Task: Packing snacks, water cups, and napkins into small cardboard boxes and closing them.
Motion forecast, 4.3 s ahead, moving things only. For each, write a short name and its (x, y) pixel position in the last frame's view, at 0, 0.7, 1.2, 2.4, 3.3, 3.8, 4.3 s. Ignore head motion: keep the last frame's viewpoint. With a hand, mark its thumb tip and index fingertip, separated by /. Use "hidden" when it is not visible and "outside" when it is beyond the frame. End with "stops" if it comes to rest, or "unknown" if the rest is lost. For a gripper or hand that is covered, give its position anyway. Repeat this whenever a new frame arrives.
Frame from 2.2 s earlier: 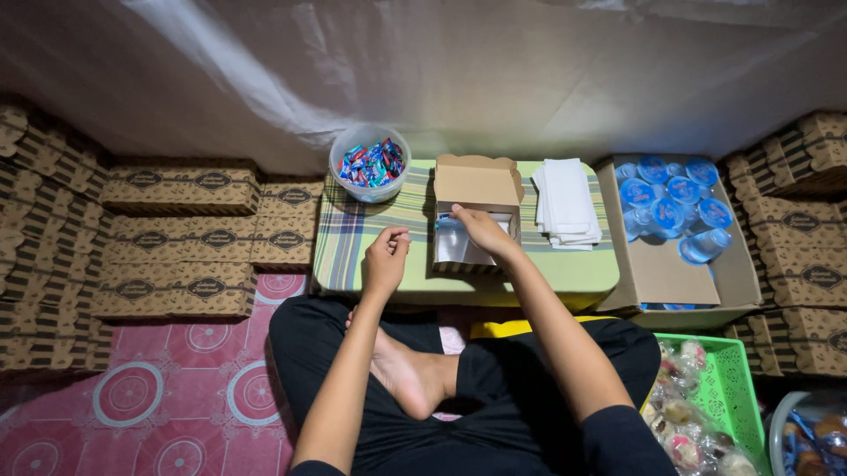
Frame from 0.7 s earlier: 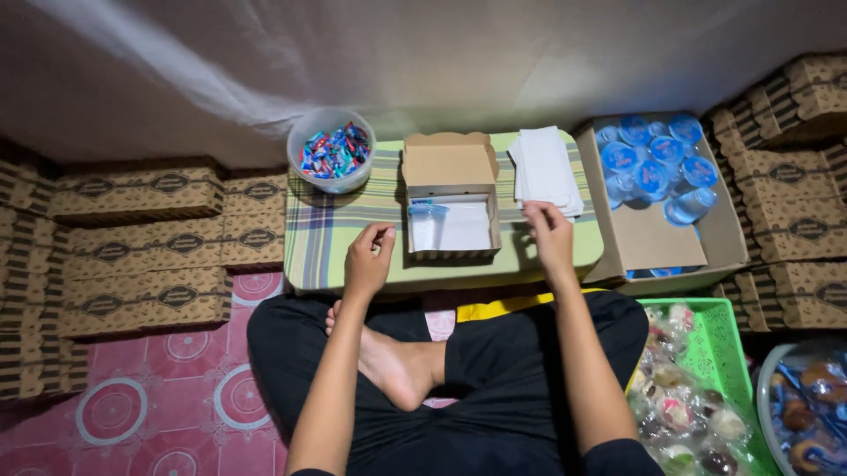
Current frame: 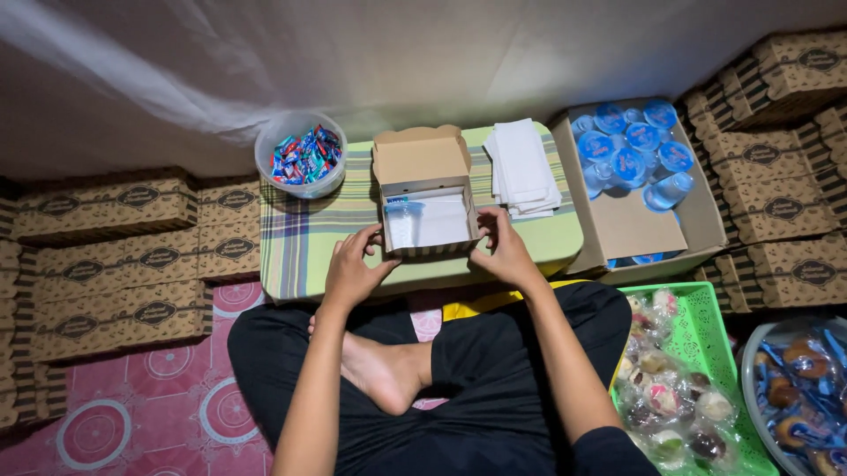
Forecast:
small patterned cardboard snack box: (426, 206) (424, 189) stops
yellow cake in clear wrapper: hidden hidden hidden (486, 215) (440, 241) (442, 240) (452, 245)
left hand: (397, 267)/(382, 227) (396, 250)/(384, 223) (399, 247)/(387, 222) (476, 264)/(452, 222) (470, 264)/(431, 217) (460, 264)/(436, 226) (437, 251)/(438, 230)
right hand: (473, 253)/(480, 212) (504, 235)/(503, 225) (677, 383)/(687, 346) (513, 201)/(504, 198) (468, 232)/(472, 209) (416, 271)/(431, 211) (433, 259)/(440, 213)

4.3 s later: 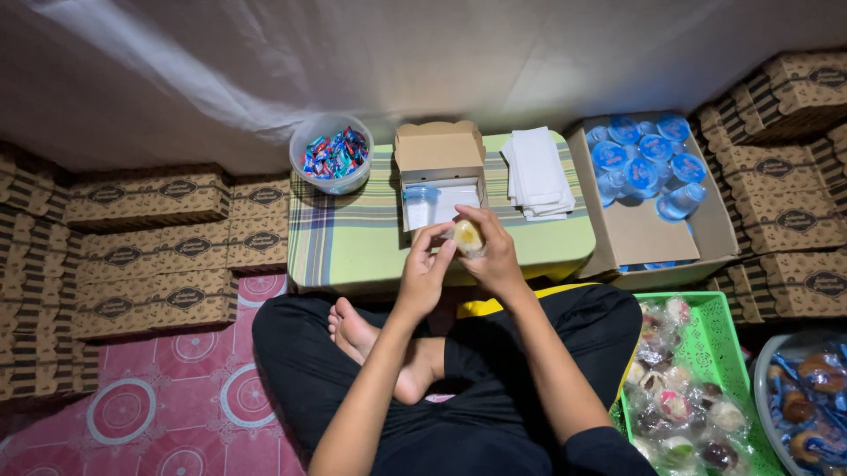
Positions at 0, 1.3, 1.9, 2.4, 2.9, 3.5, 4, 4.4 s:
yellow cake in clear wrapper: (467, 237) (455, 242) (463, 243) (464, 243) (467, 241) (462, 241) (467, 260) (471, 264)
left hand: (453, 242)/(454, 222) (464, 256)/(440, 225) (465, 263)/(446, 241) (465, 267)/(449, 241) (443, 248)/(449, 241) (442, 252)/(442, 239) (460, 283)/(467, 238) (466, 286)/(470, 244)
right hand: (448, 250)/(457, 205) (439, 254)/(447, 213) (437, 256)/(457, 216) (438, 261)/(453, 224) (445, 263)/(455, 229) (445, 261)/(450, 226) (467, 291)/(450, 259) (474, 295)/(452, 263)

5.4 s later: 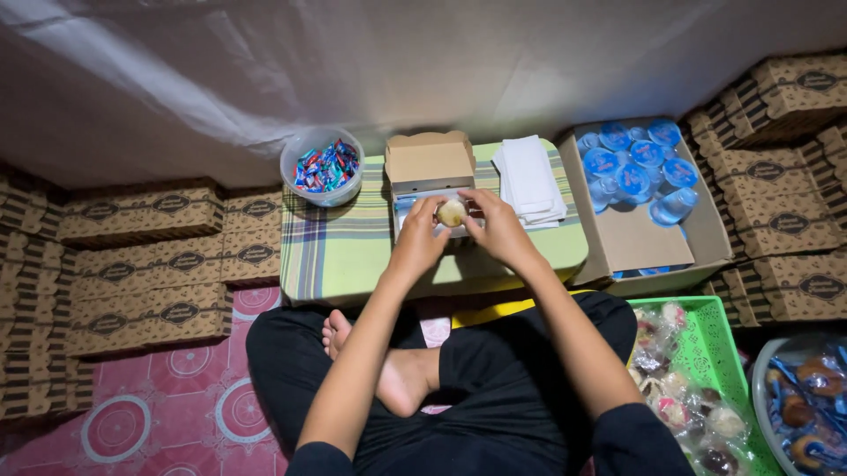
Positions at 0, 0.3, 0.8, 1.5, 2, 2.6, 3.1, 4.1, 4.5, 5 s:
Susu Vanila bun packet: hidden hidden hidden hidden hidden hidden hidden (753, 291) (540, 239) (475, 225)
left hand: (447, 234)/(446, 199) (438, 236)/(440, 211) (441, 236)/(442, 225) (411, 256)/(392, 221) (408, 251)/(396, 220) (408, 255)/(396, 226) (403, 249)/(393, 227) (417, 255)/(410, 235) (420, 262)/(413, 238) (478, 279)/(467, 232)
right hand: (465, 221)/(461, 194) (460, 222)/(455, 213) (457, 221)/(459, 214) (469, 252)/(486, 213) (478, 244)/(485, 217) (479, 246)/(484, 222) (670, 294)/(668, 288) (776, 307)/(786, 297) (565, 224)/(547, 221) (490, 222)/(492, 213)

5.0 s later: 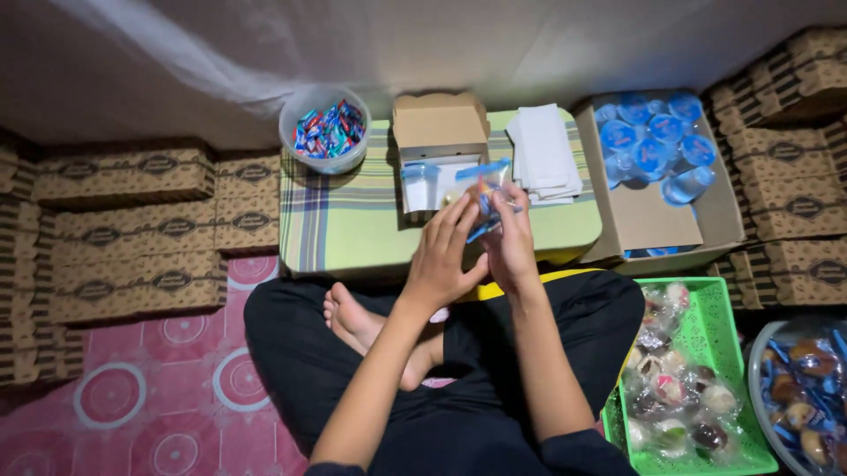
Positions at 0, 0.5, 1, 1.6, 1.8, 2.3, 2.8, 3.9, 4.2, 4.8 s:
Susu Vanila bun packet: (486, 197) (464, 195) (462, 200) (460, 192) (460, 187) (457, 179) (463, 171) (457, 169) stops
left hand: (486, 255)/(478, 205) (450, 204)/(450, 186) (433, 196)/(430, 187) (428, 187)/(427, 180) (422, 182)/(422, 178) (423, 172)/(424, 172) (428, 162)/(425, 156) (430, 168)/(431, 156) (447, 184)/(446, 153) (445, 190)/(446, 163)
right hand: (501, 193)/(504, 184) (499, 195)/(505, 176) (489, 197)/(485, 193) (488, 190)/(495, 187) (492, 182)/(497, 182) (492, 172)/(495, 173) (497, 164)/(501, 163) (488, 167)/(493, 151) (472, 176)/(471, 151) (470, 185)/(466, 163)

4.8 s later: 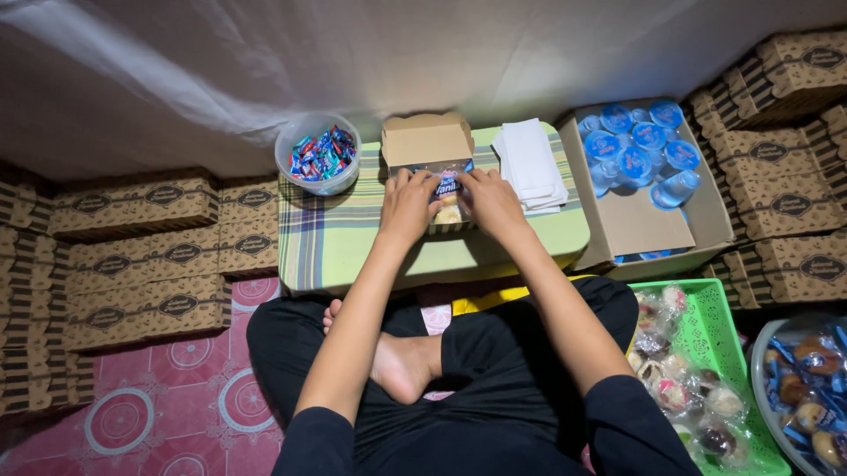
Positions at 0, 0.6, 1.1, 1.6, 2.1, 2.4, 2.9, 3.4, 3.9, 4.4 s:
small patterned cardboard snack box: (429, 181) (429, 181) (429, 181) (432, 184) (431, 176) (431, 177) (433, 185) (436, 198) stops
left hand: (439, 205)/(439, 181) (437, 202)/(437, 178) (412, 189)/(415, 174) (391, 172)/(379, 163) (382, 161)/(379, 148) (379, 157)/(377, 143) (389, 178)/(380, 156) (399, 208)/(385, 178) (396, 208)/(393, 186) (393, 192)/(387, 173)
right hand: (463, 200)/(458, 179) (466, 196)/(460, 179) (468, 183)/(467, 176) (476, 160)/(479, 148) (477, 149)/(476, 137) (478, 146)/(477, 131) (478, 166)/(484, 147) (483, 194)/(490, 166) (486, 193)/(482, 168) (484, 170)/(480, 146)

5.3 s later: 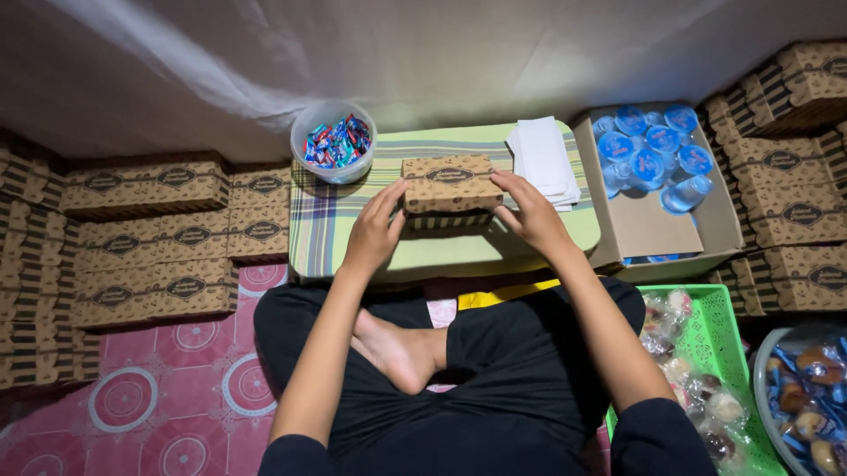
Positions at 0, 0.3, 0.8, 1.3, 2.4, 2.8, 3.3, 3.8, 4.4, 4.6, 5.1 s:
small patterned cardboard snack box: (450, 192) (448, 193) (447, 191) (446, 194) (445, 190) (445, 191) (447, 190) (447, 194) (455, 195) (458, 192) (404, 209)
left hand: (401, 214)/(409, 183) (408, 225)/(410, 195) (410, 227)/(411, 203) (436, 198)/(425, 170) (437, 197)/(429, 172) (429, 200)/(427, 175) (417, 203)/(398, 183) (415, 202)/(401, 185) (428, 211)/(392, 203) (447, 212)/(405, 216) (392, 232)/(351, 233)
right hand: (497, 208)/(490, 174) (491, 217)/(489, 190) (488, 220)/(487, 193) (468, 189)/(467, 167) (460, 194)/(459, 172) (463, 199)/(461, 176) (477, 196)/(493, 171) (478, 199)/(491, 175) (501, 203)/(509, 183) (499, 199)/(506, 180) (519, 198)/(497, 192)

